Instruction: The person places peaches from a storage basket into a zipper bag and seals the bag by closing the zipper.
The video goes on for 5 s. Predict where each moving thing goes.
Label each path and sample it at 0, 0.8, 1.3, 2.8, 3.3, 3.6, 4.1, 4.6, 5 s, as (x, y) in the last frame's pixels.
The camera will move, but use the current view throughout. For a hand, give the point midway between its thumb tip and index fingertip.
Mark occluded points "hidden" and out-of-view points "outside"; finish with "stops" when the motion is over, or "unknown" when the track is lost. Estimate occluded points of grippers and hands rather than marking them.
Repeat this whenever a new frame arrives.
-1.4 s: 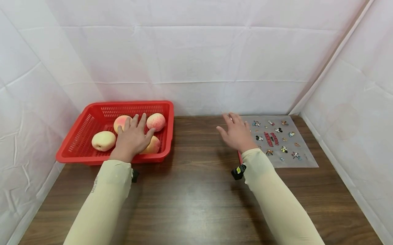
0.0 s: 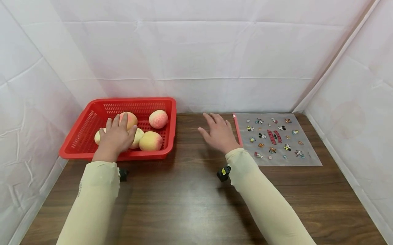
left hand: (132, 120) (120, 120) (113, 122) (96, 125) (87, 128) (82, 130) (74, 132) (70, 134) (70, 135)
right hand: (197, 121) (188, 124) (184, 125) (169, 131) (168, 132) stops

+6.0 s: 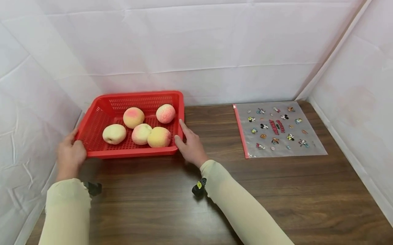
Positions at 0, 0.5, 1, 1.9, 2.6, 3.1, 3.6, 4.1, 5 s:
red plastic basket: (131, 125) (137, 124) (145, 123) (156, 123) (162, 122) stops
yellow peach with pink blush: (159, 137) (166, 136) (173, 136) (184, 134) (189, 134) stops
left hand: (78, 133) (85, 132) (93, 132) unknown
right hand: (175, 127) (182, 126) (190, 126) (201, 124) (206, 124) stops

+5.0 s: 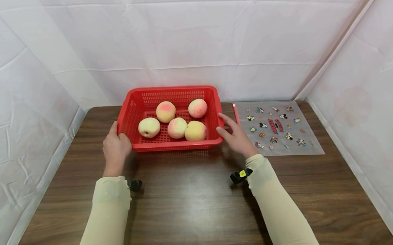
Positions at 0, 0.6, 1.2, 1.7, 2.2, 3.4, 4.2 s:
right hand: (213, 121) (223, 120) (231, 123) (234, 127) (234, 132) (237, 129) (239, 126)

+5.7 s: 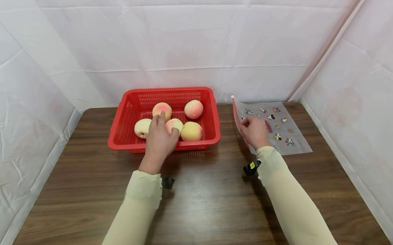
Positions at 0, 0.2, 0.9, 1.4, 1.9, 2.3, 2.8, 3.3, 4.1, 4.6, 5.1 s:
left hand: (167, 120) (173, 120) (192, 122) (206, 121) (218, 122) (227, 124) (237, 126) (239, 126) (236, 120) stops
right hand: (237, 125) (237, 125) (236, 123) (237, 122) (237, 122) (237, 122) (239, 121) (239, 121) (242, 123) (242, 124) (245, 125)

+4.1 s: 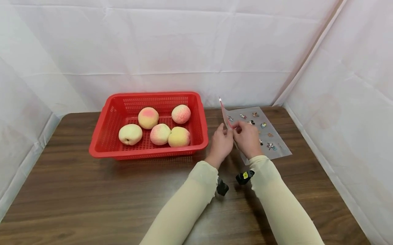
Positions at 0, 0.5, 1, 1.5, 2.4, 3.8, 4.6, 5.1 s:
clear cartoon-printed zipper bag: (254, 132) (254, 132) (255, 131) (256, 133) (253, 123) (254, 134) (254, 130) (254, 129)
left hand: (222, 125) (222, 125) (221, 126) (218, 128) (220, 132) (224, 138) (224, 133) (225, 126)
right hand: (227, 128) (227, 129) (230, 129) (240, 125) (260, 118) (255, 121) (254, 118) (253, 112)

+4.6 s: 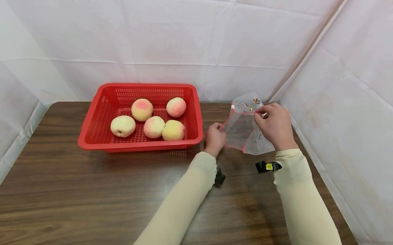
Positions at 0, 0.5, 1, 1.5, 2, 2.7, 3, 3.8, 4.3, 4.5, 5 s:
clear cartoon-printed zipper bag: (250, 126) (250, 125) (248, 124) (244, 120) (239, 118) (229, 119) (228, 119) stops
left hand: (219, 129) (221, 121) (221, 114) (216, 112) (202, 113) (189, 116) (183, 117) (179, 125) (179, 133) (178, 134) (177, 130)
right hand: (250, 114) (250, 108) (247, 102) (247, 97) (242, 96) (231, 96) (229, 96) stops

